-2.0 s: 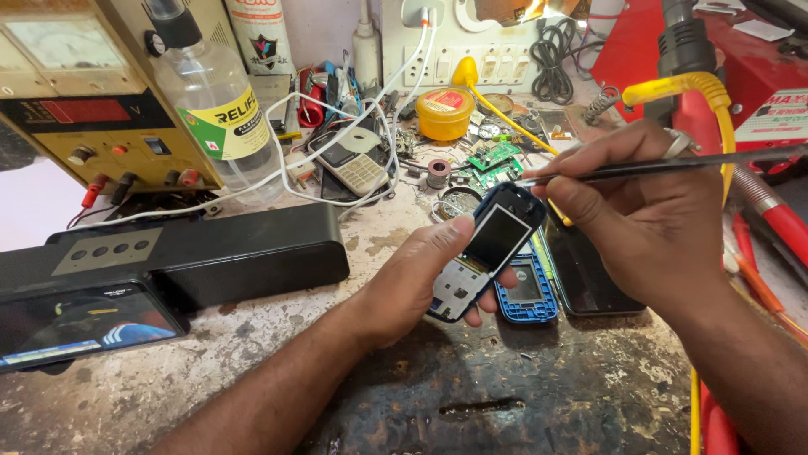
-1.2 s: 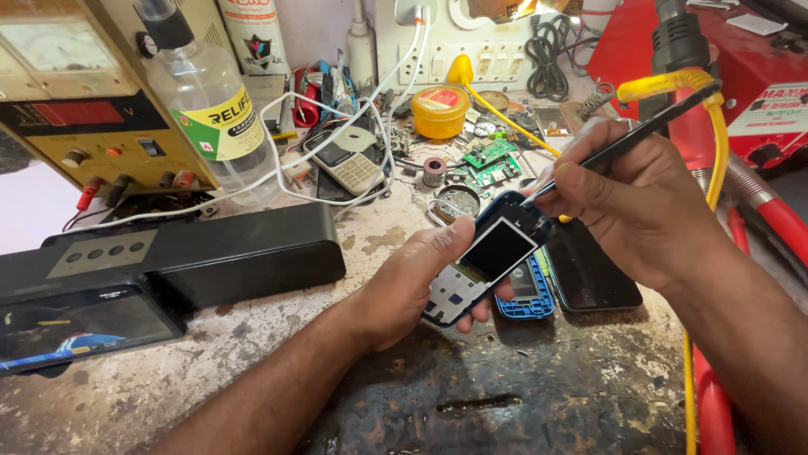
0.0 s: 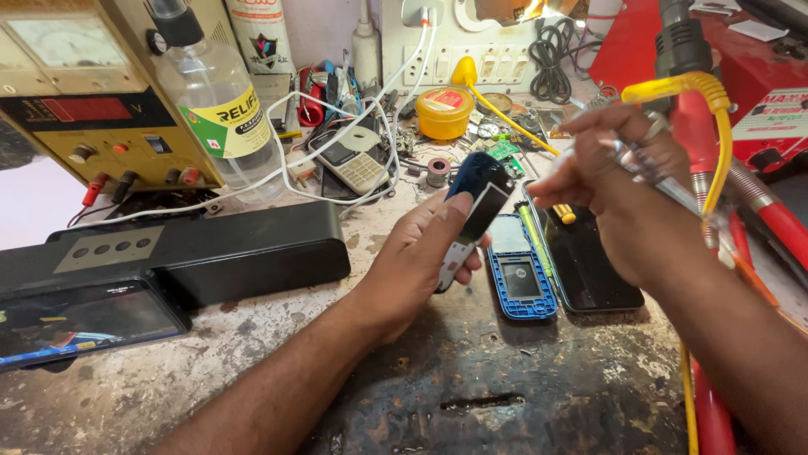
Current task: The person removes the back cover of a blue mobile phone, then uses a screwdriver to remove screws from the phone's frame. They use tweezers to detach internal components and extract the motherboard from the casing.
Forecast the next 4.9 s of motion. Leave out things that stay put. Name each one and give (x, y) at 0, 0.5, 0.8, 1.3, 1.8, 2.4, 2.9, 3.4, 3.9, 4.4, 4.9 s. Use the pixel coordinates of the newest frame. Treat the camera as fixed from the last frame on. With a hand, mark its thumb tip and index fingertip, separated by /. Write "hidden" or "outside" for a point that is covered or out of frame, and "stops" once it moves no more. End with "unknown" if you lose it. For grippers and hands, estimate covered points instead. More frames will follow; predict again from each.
metal tweezers: (656, 181) (584, 216) (601, 199) (678, 167) (662, 167) (655, 166) (659, 166) (644, 171) (632, 185) (611, 233) (598, 261)
phone motherboard with screen: (472, 227) (496, 202) (497, 218) (577, 183) (571, 187) (570, 189) (573, 190) (543, 191) (513, 202) (481, 178) (453, 187)
blue phone inner frame: (465, 219) (464, 208) (448, 203) (496, 259) (518, 255) (533, 284) (528, 262) (502, 225) (507, 233) (513, 242) (513, 242)
blue phone cover: (519, 267) (519, 267) (519, 267) (519, 267) (510, 262) (499, 257) (491, 242) hidden hidden hidden hidden
left hand: (463, 201)/(486, 218) (484, 222)/(468, 171) (463, 204)/(471, 172) (476, 225)/(487, 209) (490, 244)/(460, 194) (554, 353)/(462, 199) (536, 340)/(502, 228) (505, 265)/(476, 213) (493, 243)/(498, 220) (470, 215)/(469, 181) (428, 178)/(480, 194)
right hand: (578, 142)/(565, 131) (499, 218)/(520, 190) (527, 192)/(544, 164) (598, 130)/(598, 119) (585, 133)/(583, 127) (578, 137)/(579, 127) (579, 137)/(582, 127) (572, 142)/(562, 130) (564, 163)/(553, 151) (516, 231)/(538, 202) (502, 243)/(525, 223)

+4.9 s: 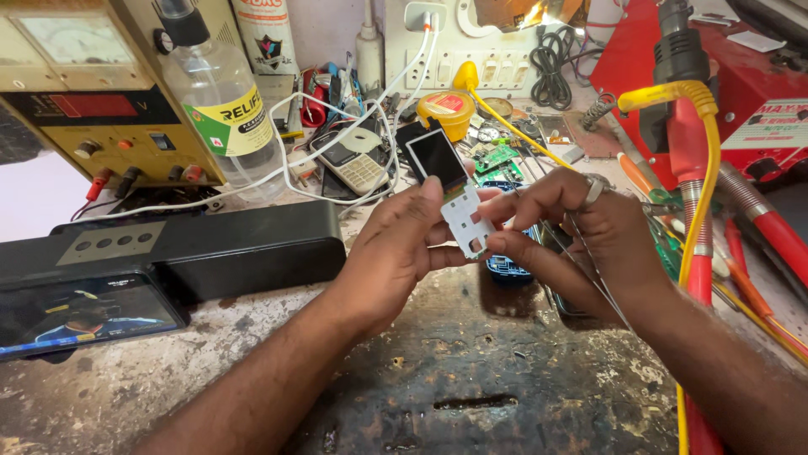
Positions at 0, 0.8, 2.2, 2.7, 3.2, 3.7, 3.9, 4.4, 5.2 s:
metal tweezers: (593, 265) (589, 236) (583, 266) (583, 267) (584, 268) (578, 274) (581, 271) (578, 276) (579, 256)
phone motherboard with screen: (452, 190) (469, 172) (488, 180) (489, 181) (489, 182) (480, 188) (482, 186) (479, 195) (471, 182)
left hand: (426, 180)/(478, 197) (445, 197)/(453, 174) (461, 219)/(466, 183) (462, 218)/(469, 182) (462, 218)/(466, 184) (455, 200)/(469, 190) (447, 202)/(468, 198) (463, 205)/(467, 214) (452, 195)/(467, 196)
right hand: (499, 246)/(522, 226) (505, 232)/(520, 210) (489, 257)/(515, 234) (490, 260)/(516, 235) (489, 260)/(515, 236) (487, 266)/(510, 243) (488, 263)/(510, 240) (487, 276)/(507, 251) (495, 256)/(513, 231)

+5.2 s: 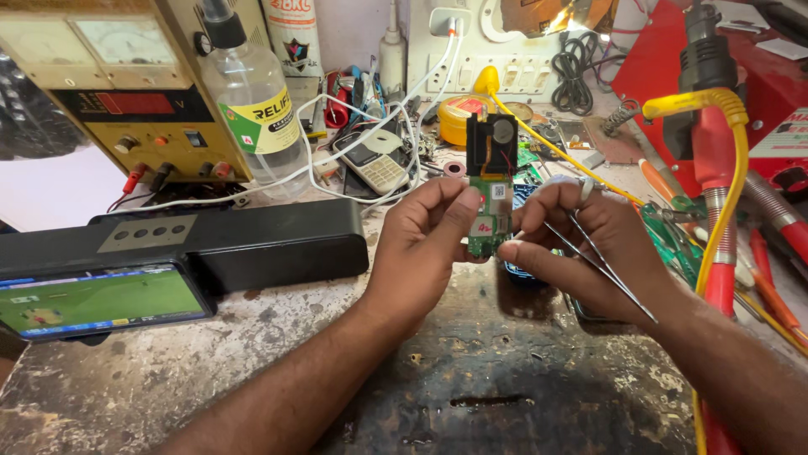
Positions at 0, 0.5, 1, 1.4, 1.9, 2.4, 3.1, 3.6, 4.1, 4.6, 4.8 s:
metal tweezers: (597, 262) (619, 253) (628, 289) (600, 289) (591, 286) (596, 284) (614, 295) (584, 276) (598, 251) (597, 223) (599, 227)
phone motherboard with screen: (490, 185) (490, 185) (472, 188) (476, 191) (476, 191) (478, 192) (473, 189) (481, 195) (484, 193) (494, 217) (496, 219)
left hand: (471, 197)/(485, 198) (476, 198)/(477, 189) (459, 190)/(476, 165) (460, 194)/(478, 172) (461, 196)/(477, 171) (464, 199)/(481, 172) (460, 193)/(480, 165) (473, 204)/(487, 171) (502, 225)/(473, 161) (512, 256)/(482, 172) (513, 258)/(486, 173)
right hand: (512, 259)/(530, 234) (524, 249)/(534, 226) (556, 237)/(559, 201) (518, 261)/(542, 218) (515, 265)/(530, 228) (518, 263)/(538, 231) (527, 260)/(544, 214) (512, 265)/(520, 239) (526, 227)/(540, 214) (522, 234)/(537, 208) (524, 236)/(540, 208)

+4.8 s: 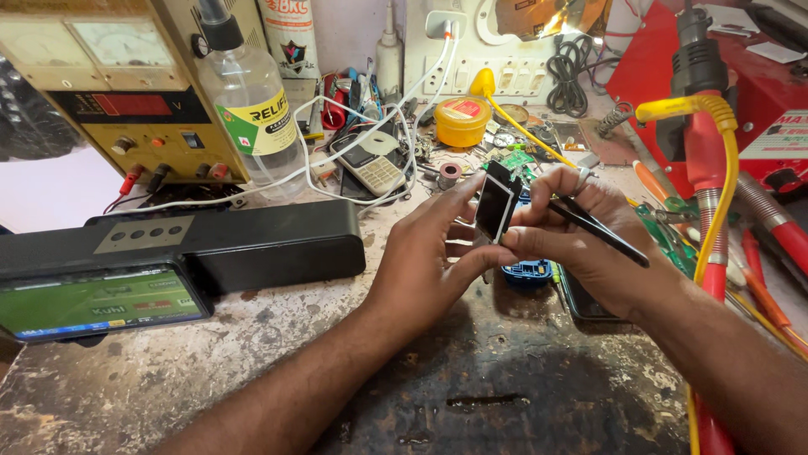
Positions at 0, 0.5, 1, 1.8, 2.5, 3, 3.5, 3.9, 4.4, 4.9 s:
metal tweezers: (593, 227) (592, 240) (584, 256) (583, 233) (575, 234) (634, 189) (573, 261) (583, 225) (601, 265) (592, 266)
phone motherboard with screen: (492, 220) (495, 217) (497, 217) (474, 200) (462, 195) (464, 201) (468, 201) (475, 187) (462, 190) (468, 188)
left hand: (508, 259)/(482, 174) (506, 261)/(482, 175) (507, 263)/(482, 173) (491, 231)/(464, 166) (467, 208)/(470, 169) (447, 193)/(476, 183) (468, 199)/(455, 164) (459, 192)/(457, 156) (452, 189)/(432, 153) (469, 199)/(438, 158)
right hand: (520, 237)/(535, 209) (516, 235)/(539, 211) (515, 243)/(541, 223) (534, 239)/(548, 223) (534, 242)/(551, 230) (581, 172)/(581, 172) (502, 264)/(524, 236) (527, 239)/(528, 219) (519, 246)/(549, 241) (517, 260)/(545, 248)

